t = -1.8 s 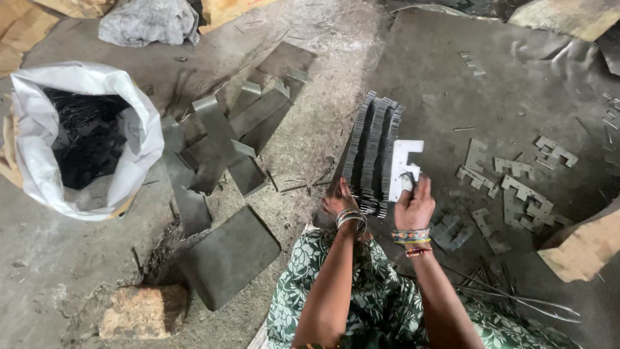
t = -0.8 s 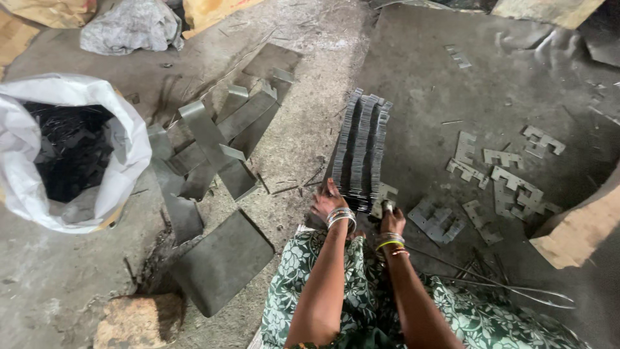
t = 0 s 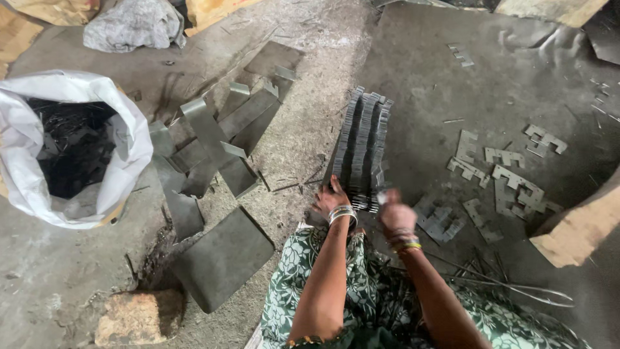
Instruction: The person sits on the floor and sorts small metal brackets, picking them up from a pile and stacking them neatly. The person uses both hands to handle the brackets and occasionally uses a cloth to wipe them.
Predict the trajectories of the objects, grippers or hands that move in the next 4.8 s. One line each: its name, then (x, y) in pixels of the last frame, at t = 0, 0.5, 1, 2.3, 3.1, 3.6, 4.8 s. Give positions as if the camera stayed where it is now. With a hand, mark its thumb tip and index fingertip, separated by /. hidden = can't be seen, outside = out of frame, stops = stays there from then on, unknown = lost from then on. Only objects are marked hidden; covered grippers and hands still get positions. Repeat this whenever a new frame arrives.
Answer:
E-shaped metal bracket: (379, 184) (376, 177) (371, 155) (381, 198) (395, 176) (369, 157) (401, 199)
left hand: (332, 167)/(324, 177) (331, 168)/(325, 177) (327, 169)/(320, 177) (333, 162)/(325, 171) (340, 170)/(334, 167) (335, 173)/(329, 169) (338, 171)/(328, 185)
right hand: (388, 197)/(398, 180) (381, 191)/(389, 175) (370, 178)/(376, 166) (374, 194)/(376, 187) (397, 174)/(406, 174) (364, 175)/(374, 158) (393, 180)/(396, 178)

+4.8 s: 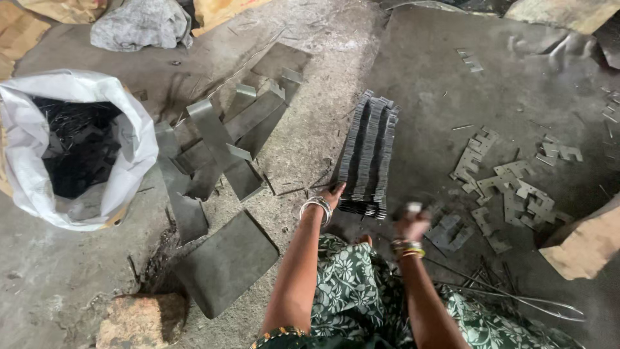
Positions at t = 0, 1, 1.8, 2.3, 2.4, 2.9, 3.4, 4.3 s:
E-shaped metal bracket: (412, 209) (383, 183) (451, 234) (445, 232) stops
left hand: (348, 180)/(337, 193) (352, 184)/(353, 175) (336, 159)/(328, 165) (370, 176)/(363, 164) (383, 183)/(375, 168) (431, 272)/(441, 267) (431, 272)/(450, 269) (425, 271)/(422, 270)
right hand: (405, 191)/(408, 189) (385, 200)/(394, 178) (433, 247)/(433, 242) (459, 265)/(488, 251) (467, 261)/(483, 252) (449, 271)/(478, 256) (456, 270)/(482, 255) (432, 272)/(459, 252)

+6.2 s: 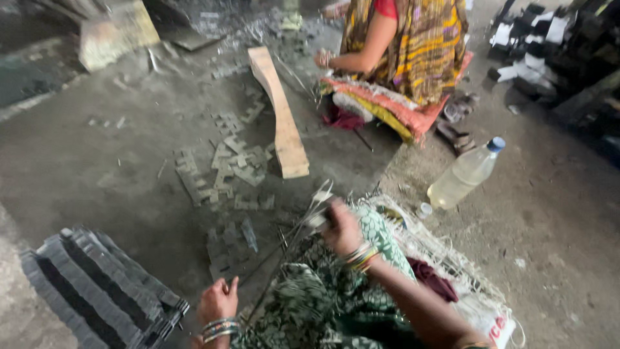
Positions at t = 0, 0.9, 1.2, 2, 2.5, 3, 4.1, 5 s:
maroon cloth rag: (433, 279) (428, 188) (286, 219) (222, 265) (206, 264) (191, 265) (176, 291) (187, 271)
left hand: (237, 276)/(225, 290) (240, 267)/(240, 282) (218, 265)/(236, 248) (203, 264)/(226, 247) (197, 276)/(222, 254) (177, 279)/(207, 259) (159, 280)/(176, 254) (178, 282)/(216, 252)
right hand: (318, 220)/(320, 200) (428, 195)/(435, 193) (298, 249)/(291, 231) (211, 275)/(209, 263) (193, 257)/(200, 247) (186, 278)/(177, 254) (182, 297)/(173, 268) (200, 277)/(192, 251)

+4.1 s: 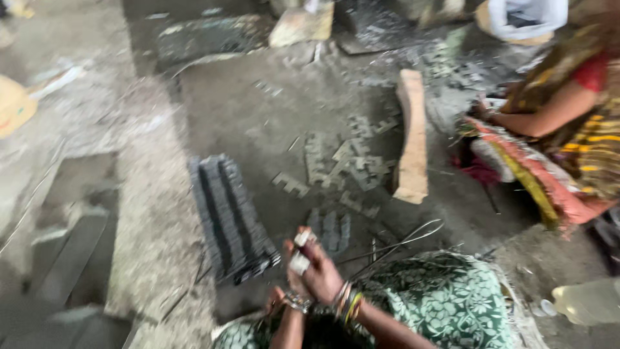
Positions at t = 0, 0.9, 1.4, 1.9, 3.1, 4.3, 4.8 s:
maroon cloth rag: (302, 254) (314, 243) (339, 234) (321, 226) (331, 257) (312, 257) (312, 254)
left hand: (282, 236)/(303, 222) (292, 246)/(325, 237) (286, 245)/(314, 225) (323, 242)/(315, 228) (335, 248)/(331, 243) (315, 236)/(317, 240) (314, 240)/(313, 233)
right hand: (298, 261)/(300, 233) (313, 253)/(317, 227) (340, 223)/(340, 222) (305, 234)/(310, 215) (348, 245)/(326, 241) (338, 261)/(321, 247) (306, 297)/(315, 247)

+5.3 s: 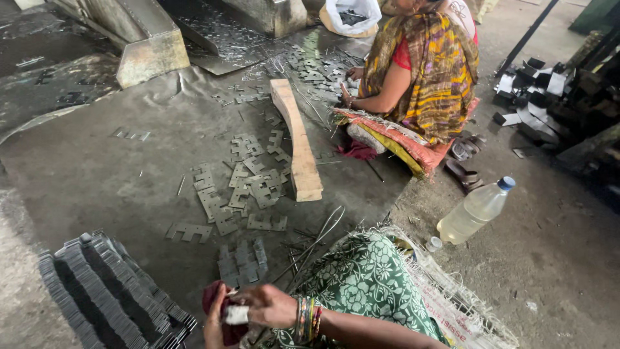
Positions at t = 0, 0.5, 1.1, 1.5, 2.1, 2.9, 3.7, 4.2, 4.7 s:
maroon cloth rag: (225, 308) (235, 296) (230, 302) (228, 306) (240, 306) (252, 249) (470, 341) (507, 347) hidden
left hand: (218, 285)/(226, 286) (176, 310)/(212, 272) (175, 309)/(221, 272) (188, 307)/(224, 278) (172, 313)/(203, 270) (200, 302)/(237, 264) (217, 312)/(217, 286) outside/(152, 347) (399, 294)/(368, 249)
right hand: (244, 318)/(235, 299) (212, 338)/(203, 311) (215, 328)/(200, 308) (218, 295)/(206, 278) (212, 342)/(198, 314) (243, 243)/(234, 231) (456, 328)/(443, 303) outside/(454, 330) unknown

